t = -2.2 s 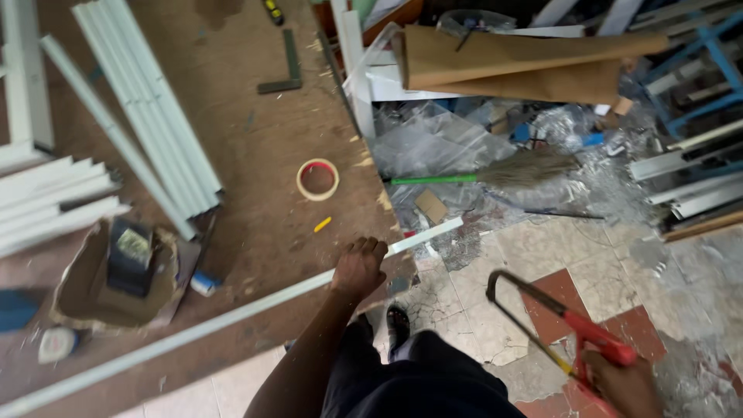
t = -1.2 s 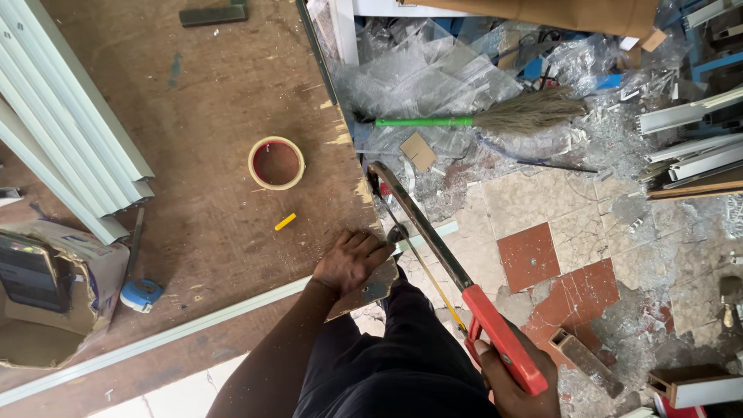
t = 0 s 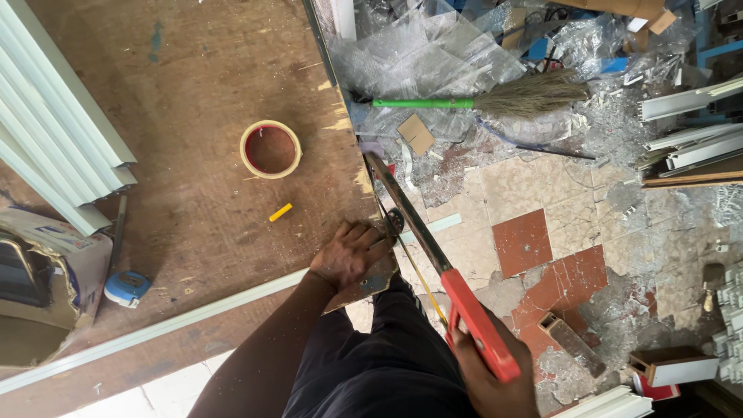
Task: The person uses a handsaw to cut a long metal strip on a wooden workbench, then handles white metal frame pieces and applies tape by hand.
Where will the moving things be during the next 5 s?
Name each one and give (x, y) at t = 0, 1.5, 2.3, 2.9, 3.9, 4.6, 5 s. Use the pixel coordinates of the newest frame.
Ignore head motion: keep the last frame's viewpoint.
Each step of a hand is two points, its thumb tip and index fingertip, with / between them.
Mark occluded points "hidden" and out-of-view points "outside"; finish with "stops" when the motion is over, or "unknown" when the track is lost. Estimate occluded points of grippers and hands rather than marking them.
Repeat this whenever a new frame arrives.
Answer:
red-handled hacksaw: (441, 273) (409, 221) (420, 219) (445, 264) (416, 213) (446, 268) (456, 259)
long white metal strip: (226, 304) (220, 300) (226, 296) (220, 291) (220, 283) stops
left hand: (374, 254)/(393, 240) (381, 257)/(384, 247) (379, 254)/(389, 241) (378, 247)/(386, 235) (375, 241)/(384, 230) (371, 234)/(382, 220) (372, 233)/(382, 220)
right hand: (459, 337)/(460, 307) (419, 276)/(420, 256) (428, 271)/(428, 261) (436, 285)/(435, 275) (418, 260)/(420, 245) (437, 283)/(438, 264) (434, 265)/(432, 254)

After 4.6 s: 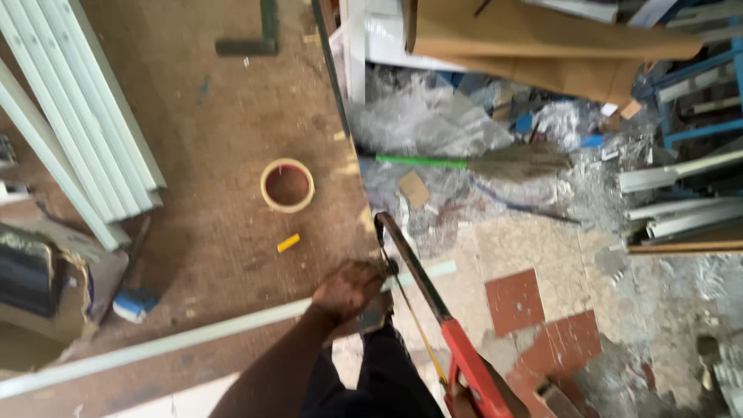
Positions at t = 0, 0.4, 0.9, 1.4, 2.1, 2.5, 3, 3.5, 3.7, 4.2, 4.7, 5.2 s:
red-handled hacksaw: (441, 322) (451, 314) (415, 264) (409, 239) (425, 270) (418, 269) (421, 261) (466, 338) (426, 268) (426, 277) (444, 318) (440, 326)
long white metal strip: (226, 327) (227, 325) (227, 324) (226, 315) (224, 308) (218, 307) (224, 308) (243, 308) (238, 311) (212, 316) (199, 309) (204, 322)
left hand: (372, 287)/(382, 275) (372, 286)/(382, 274) (376, 286)/(384, 276) (372, 287)/(382, 276) (369, 274)/(382, 261) (368, 275)/(384, 260) (369, 279)/(384, 264) (379, 278)/(393, 263) (375, 283)/(390, 264) (371, 281)/(382, 270) stops
right hand: (433, 336)/(434, 318) (431, 318)/(429, 308) (417, 300)/(416, 299) (412, 291)/(413, 297) (425, 311)/(424, 315) (423, 316)/(422, 320) (427, 322)/(426, 326) (453, 344)/(452, 333) (434, 313)/(436, 306) (435, 328)/(436, 331) (423, 327)/(421, 322) (423, 323)/(419, 319)

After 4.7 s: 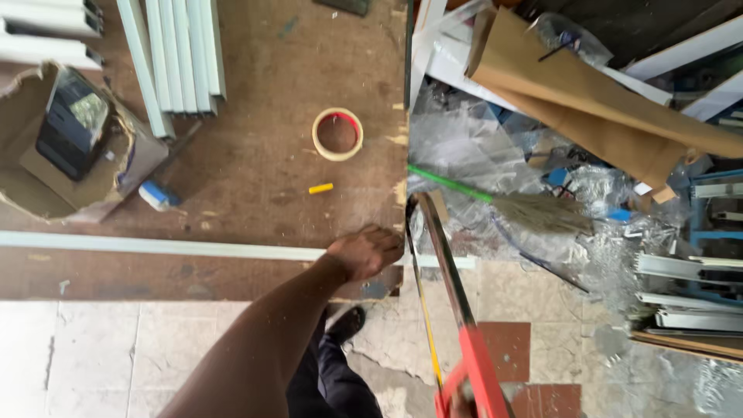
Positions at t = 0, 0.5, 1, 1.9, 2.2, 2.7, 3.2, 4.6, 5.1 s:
red-handled hacksaw: (455, 319) (452, 321) (440, 255) (438, 248) (443, 276) (437, 241) (438, 257) (445, 310) (437, 266)
long white metal strip: (226, 250) (228, 262) (224, 256) (233, 254) (231, 251) (221, 250) (220, 257) (213, 261) (211, 257)
right hand: (434, 321)/(431, 319) (436, 314)/(432, 311) (444, 306)/(442, 303) (430, 287)/(430, 297) (444, 314)/(438, 323) (430, 292)/(429, 305) (433, 294)/(430, 299) (433, 314)/(434, 313) (431, 301)/(433, 298)

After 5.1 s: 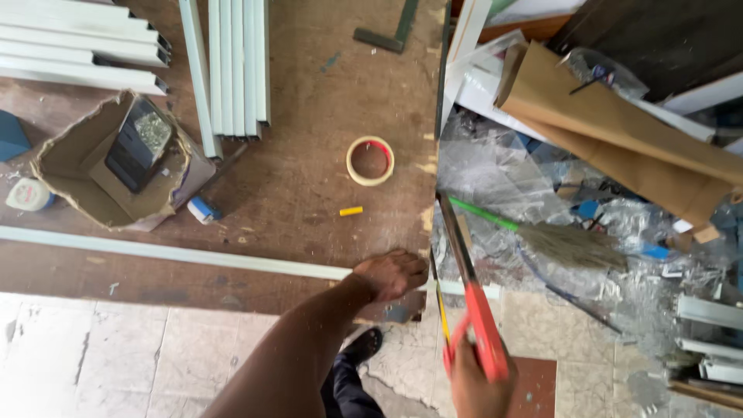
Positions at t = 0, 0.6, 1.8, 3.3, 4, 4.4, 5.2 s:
red-handled hacksaw: (467, 288) (481, 337) (477, 332) (484, 270) (388, 70) (393, 79) (393, 79)
long white metal strip: (244, 261) (248, 256) (250, 254) (252, 257) (238, 268) (236, 266) (235, 245)
left hand: (409, 287)/(420, 283) (407, 279)/(416, 273) (405, 281)/(415, 275) (404, 277)/(415, 269) (402, 284)/(410, 278) (403, 284)/(410, 278) (404, 274)/(418, 270)
right hand: (460, 323)/(461, 320) (465, 331)/(467, 325) (458, 344)/(457, 342) (483, 317)/(490, 293) (417, 140)/(402, 104) (442, 274)/(451, 242) (487, 371)/(475, 354)

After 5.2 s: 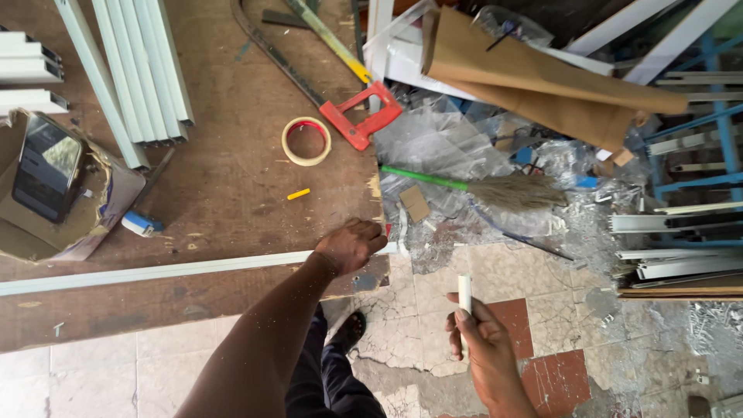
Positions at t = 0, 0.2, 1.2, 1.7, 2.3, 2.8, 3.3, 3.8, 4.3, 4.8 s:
long white metal strip: (197, 268) (194, 261) outside stops
short white metal piece: (466, 297) (504, 320) outside outside outside outside outside outside outside outside
left hand: (368, 250)/(380, 243) (374, 247)/(386, 235) outside outside outside outside outside outside outside outside
right hand: (459, 316)/(447, 305) (489, 341)/(483, 310) outside outside outside outside outside outside outside outside

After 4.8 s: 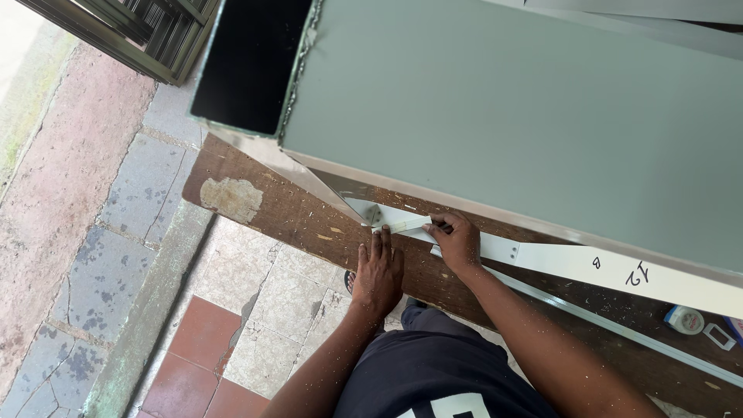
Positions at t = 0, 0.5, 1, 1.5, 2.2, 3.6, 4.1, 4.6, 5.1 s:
short white metal piece: (404, 225) (403, 227) (401, 228) (403, 228) (383, 299) outside outside outside outside
left hand: (396, 272)/(392, 251) (394, 272)/(390, 251) (392, 272)/(390, 247) (393, 279)/(392, 248) (355, 291)/(369, 280) outside outside outside outside
right hand: (424, 227)/(430, 219) (422, 229)/(432, 224) (420, 227)/(432, 222) (421, 230)/(428, 220) (412, 309)/(411, 304) outside outside outside outside

